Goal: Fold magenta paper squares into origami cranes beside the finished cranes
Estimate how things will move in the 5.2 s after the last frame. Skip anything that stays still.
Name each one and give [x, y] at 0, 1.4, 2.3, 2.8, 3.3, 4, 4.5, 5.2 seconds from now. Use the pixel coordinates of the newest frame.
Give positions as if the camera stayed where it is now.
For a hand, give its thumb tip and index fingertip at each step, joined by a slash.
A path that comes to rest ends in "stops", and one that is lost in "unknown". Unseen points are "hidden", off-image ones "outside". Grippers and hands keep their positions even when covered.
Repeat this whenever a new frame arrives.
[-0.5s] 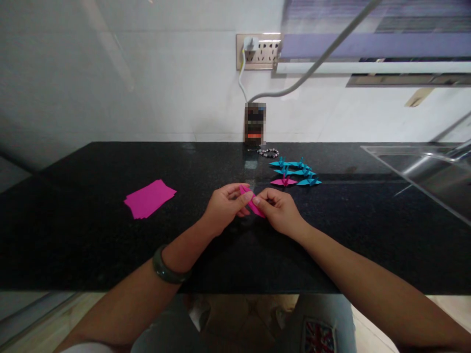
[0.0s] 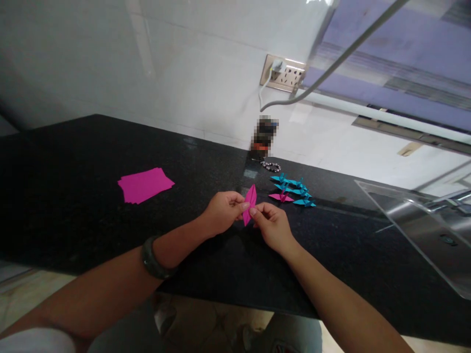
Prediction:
left hand: [250, 205]/[248, 209] [252, 210]/[256, 215] [251, 208]/[254, 210] [250, 208]/[251, 209] [250, 209]/[252, 217] [248, 210]/[252, 217] [249, 211]/[253, 216] [249, 205]/[249, 204]
right hand: [251, 210]/[251, 217] [256, 205]/[255, 207] [254, 206]/[255, 209] [252, 209]/[253, 212] [255, 210]/[252, 215] [254, 211]/[249, 213] [255, 212]/[250, 212] [255, 208]/[252, 210]

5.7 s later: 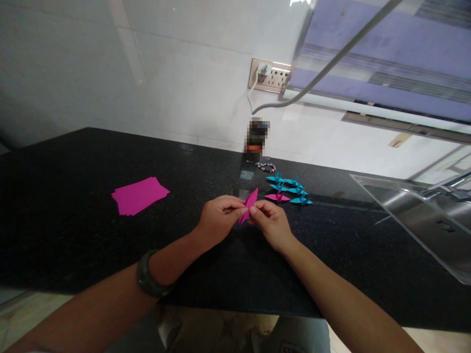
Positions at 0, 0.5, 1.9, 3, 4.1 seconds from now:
right hand: [252, 209]/[250, 212] [251, 210]/[249, 212] [248, 215]/[249, 218] [246, 215]/[247, 222] [242, 219]/[239, 224]

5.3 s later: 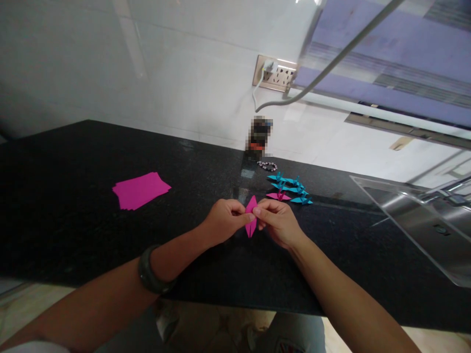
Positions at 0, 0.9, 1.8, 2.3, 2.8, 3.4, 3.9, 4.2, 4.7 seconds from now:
left hand: [254, 217]/[247, 223] [252, 223]/[247, 230] [255, 218]/[253, 228] [256, 220]/[253, 226] [258, 224]/[253, 231] [249, 208]/[247, 205] [248, 211]/[242, 202] stops
right hand: [255, 212]/[256, 216] [248, 217]/[251, 220] [249, 217]/[250, 215] [279, 188]/[270, 195] [261, 201]/[262, 210] [252, 212]/[251, 211] stops

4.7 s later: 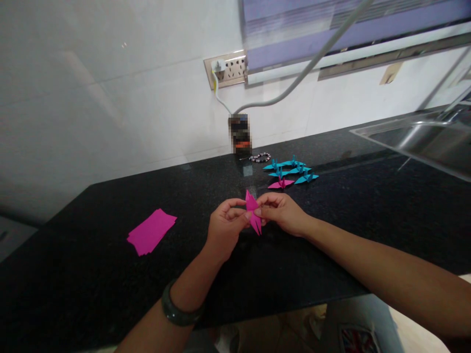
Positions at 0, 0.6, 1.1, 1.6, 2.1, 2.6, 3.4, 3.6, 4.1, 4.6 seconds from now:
left hand: [252, 214]/[246, 204] [252, 215]/[250, 212] [251, 213]/[243, 200] [252, 212]/[250, 207] [253, 213]/[254, 215] [254, 214]/[254, 218] [256, 216]/[259, 229] [253, 211]/[258, 217] [251, 212]/[249, 210] [254, 217]/[249, 212]

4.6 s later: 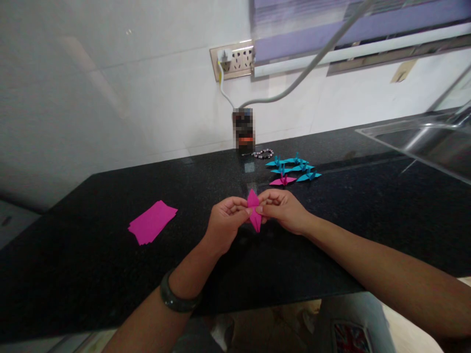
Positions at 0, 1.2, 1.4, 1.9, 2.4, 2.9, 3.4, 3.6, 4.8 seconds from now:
left hand: [254, 212]/[250, 207] [253, 209]/[252, 206] [253, 208]/[254, 208] [254, 208]/[256, 210] [253, 207]/[253, 212] [256, 207]/[257, 206] [251, 204]/[254, 211] [250, 202]/[253, 213] [251, 209]/[255, 205]
right hand: [257, 212]/[255, 205] [255, 206]/[255, 209] [256, 205]/[256, 212] [256, 204]/[258, 212] [256, 206]/[258, 213] [258, 200]/[260, 207] [258, 199]/[256, 208] [257, 202]/[255, 205] [258, 207]/[259, 211]

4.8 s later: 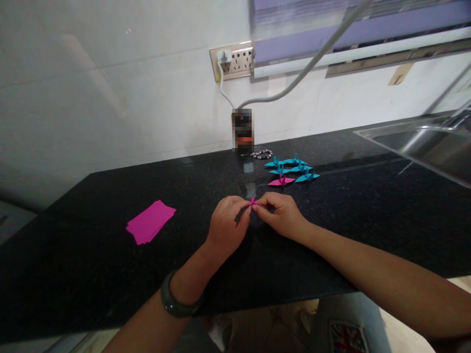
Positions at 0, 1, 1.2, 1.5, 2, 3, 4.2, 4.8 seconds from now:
partly folded magenta paper crane: [252, 203] [253, 208] [252, 209] [253, 211] [255, 219] [253, 214] [249, 218] [253, 210]
left hand: [250, 210]/[254, 206] [252, 212]/[254, 212] [252, 212]/[252, 211] [253, 210]/[243, 201] [257, 218]/[254, 213] [253, 208]/[249, 217] [247, 203]/[255, 214] [249, 207]/[253, 206]
right hand: [257, 207]/[258, 212] [256, 208]/[253, 209] [257, 206]/[253, 207] [254, 208]/[253, 207] [252, 212]/[250, 212] [250, 216]/[256, 226] [254, 216]/[248, 207] [256, 207]/[253, 202]

